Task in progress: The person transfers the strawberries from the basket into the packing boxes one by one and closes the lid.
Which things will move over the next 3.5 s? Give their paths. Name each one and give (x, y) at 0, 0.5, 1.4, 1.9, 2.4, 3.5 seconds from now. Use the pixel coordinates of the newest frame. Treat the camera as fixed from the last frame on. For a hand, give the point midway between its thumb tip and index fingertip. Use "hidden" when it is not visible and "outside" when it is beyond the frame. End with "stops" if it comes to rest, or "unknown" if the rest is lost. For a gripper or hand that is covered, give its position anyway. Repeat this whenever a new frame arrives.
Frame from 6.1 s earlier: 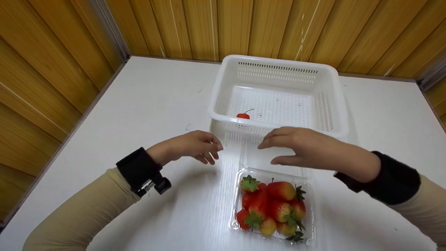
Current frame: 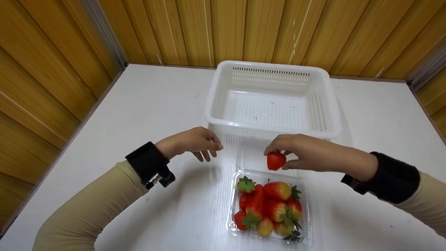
small round red fruit with stem: (276, 161) (281, 203) (293, 230) (288, 228) stops
left hand: (225, 152) (237, 181) (238, 189) (235, 190) (236, 190) (237, 162)
right hand: (278, 167) (283, 208) (294, 237) (288, 232) (290, 232) (305, 171)

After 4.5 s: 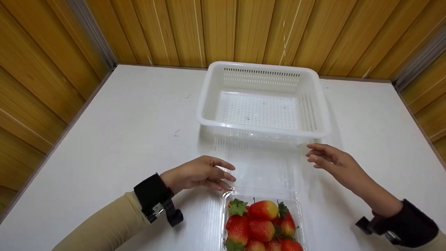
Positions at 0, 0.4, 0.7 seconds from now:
clear plastic clamshell box: (263, 220) (261, 208) (266, 184)
left hand: (235, 175) (237, 161) (242, 145)

